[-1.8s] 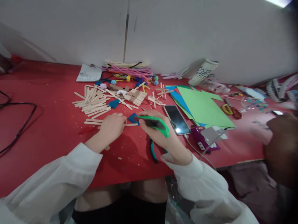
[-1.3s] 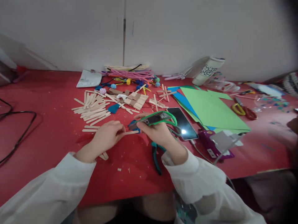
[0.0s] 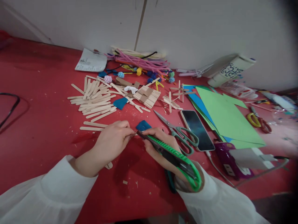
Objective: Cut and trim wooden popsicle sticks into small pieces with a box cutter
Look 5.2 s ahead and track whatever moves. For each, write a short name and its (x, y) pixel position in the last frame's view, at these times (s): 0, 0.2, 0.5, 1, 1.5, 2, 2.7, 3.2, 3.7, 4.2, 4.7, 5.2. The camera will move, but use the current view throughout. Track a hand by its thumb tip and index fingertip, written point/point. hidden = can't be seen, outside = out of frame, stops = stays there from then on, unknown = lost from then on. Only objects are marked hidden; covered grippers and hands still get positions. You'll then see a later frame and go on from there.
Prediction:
green box cutter: (169, 156) (170, 156) (169, 158) (171, 157) (170, 157) (171, 158) (171, 158) (170, 159) (171, 158) (168, 158) (171, 158) (172, 150)
left hand: (130, 134)/(135, 136) (130, 133)/(134, 135) (130, 134)/(132, 137) (130, 134)/(133, 137) (130, 134)/(132, 137) (130, 134)/(132, 137) (129, 133)/(131, 137) (130, 133)/(132, 137) (130, 133)/(132, 137) (129, 133)/(132, 136) (130, 133)/(132, 136) (136, 130)/(138, 134)
right hand: (148, 141)/(143, 136) (148, 140)/(143, 136) (147, 141)/(143, 138) (148, 141)/(145, 137) (148, 141)/(144, 137) (148, 142)/(144, 137) (148, 142)/(144, 137) (148, 142)/(143, 138) (147, 142)/(144, 137) (148, 142)/(144, 139) (148, 143)/(144, 139) (149, 142)/(154, 126)

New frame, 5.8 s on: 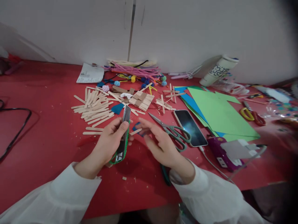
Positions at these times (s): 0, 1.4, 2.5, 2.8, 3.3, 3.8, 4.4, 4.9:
green box cutter: (123, 137) (131, 135) (130, 139) (131, 139) (129, 141) (132, 139) stops
teal-handled pliers: (165, 172) (172, 141) (164, 141) (164, 142) (163, 143) (164, 142) (163, 142) (167, 143)
left hand: (132, 122)/(130, 126) (134, 146)/(135, 130) (134, 139)/(135, 137) (134, 139)/(136, 137) (135, 140)/(134, 141) (136, 139)/(133, 128) (133, 144)/(135, 129) (135, 142)/(140, 133)
right hand: (143, 138)/(136, 120) (170, 153)/(164, 132) (168, 155)/(160, 136) (168, 156)/(159, 136) (163, 154)/(157, 139) (164, 150)/(159, 138) (163, 150)/(158, 138) (168, 152)/(161, 138)

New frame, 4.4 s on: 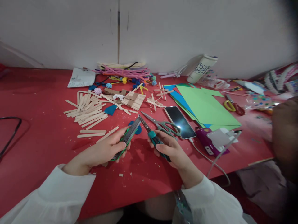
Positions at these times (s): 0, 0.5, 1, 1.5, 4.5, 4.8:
green box cutter: (126, 138) (126, 139) (127, 139) (127, 140) hidden (126, 127)
teal-handled pliers: (153, 136) (156, 137) (155, 133) (154, 127) hidden (145, 131)
left hand: (127, 142)/(129, 128) (129, 140)/(133, 131) (128, 142)/(132, 128) (128, 143)/(134, 132) unknown
right hand: (155, 145)/(150, 134) (159, 146)/(153, 134) (157, 144)/(154, 142) (150, 136)/(154, 138) unknown

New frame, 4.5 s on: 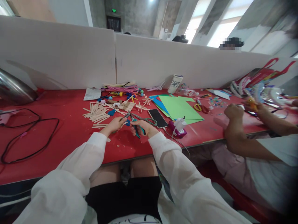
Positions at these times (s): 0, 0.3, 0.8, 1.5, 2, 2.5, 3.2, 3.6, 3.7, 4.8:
green box cutter: hidden (122, 121) (114, 119) (118, 116) (120, 117) (122, 115) (148, 109) (149, 107) (148, 106) (146, 109)

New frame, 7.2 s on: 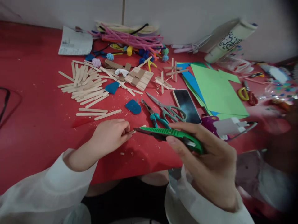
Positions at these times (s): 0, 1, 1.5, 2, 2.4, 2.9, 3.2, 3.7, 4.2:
green box cutter: (170, 136) (181, 130) (179, 127) (180, 135) (169, 146) (173, 145) (172, 145) (170, 147) (169, 148)
wooden popsicle stick: (131, 133) (131, 130) (131, 130) (131, 131) (131, 128) (133, 127) stops
left hand: (131, 133)/(124, 135) (128, 133)/(124, 136) (129, 134)/(125, 136) (130, 133)/(126, 135) (132, 132)/(127, 134) (131, 131)/(130, 134) stops
right hand: (168, 139)/(169, 130) (165, 123)/(159, 126) (164, 123)/(160, 124) (158, 128)/(159, 124) (145, 134)/(145, 132) (147, 131)/(144, 130) (147, 131)/(143, 130) (147, 133)/(142, 131) (146, 133)/(140, 131)

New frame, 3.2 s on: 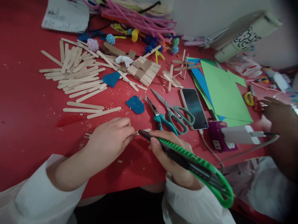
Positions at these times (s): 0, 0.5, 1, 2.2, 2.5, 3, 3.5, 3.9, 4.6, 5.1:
green box cutter: (186, 161) (185, 163) (184, 165) (181, 166) (180, 166) (188, 156) (193, 146) (191, 140) (190, 148) (182, 157)
right hand: (153, 137)/(148, 135) (153, 140)/(147, 136) (152, 139)/(145, 137) (150, 141)/(145, 137) (149, 139)/(145, 137) (154, 137)/(152, 132) (185, 142)/(160, 127) (186, 134)/(168, 128) (168, 135)/(159, 128) (152, 137)/(148, 135)

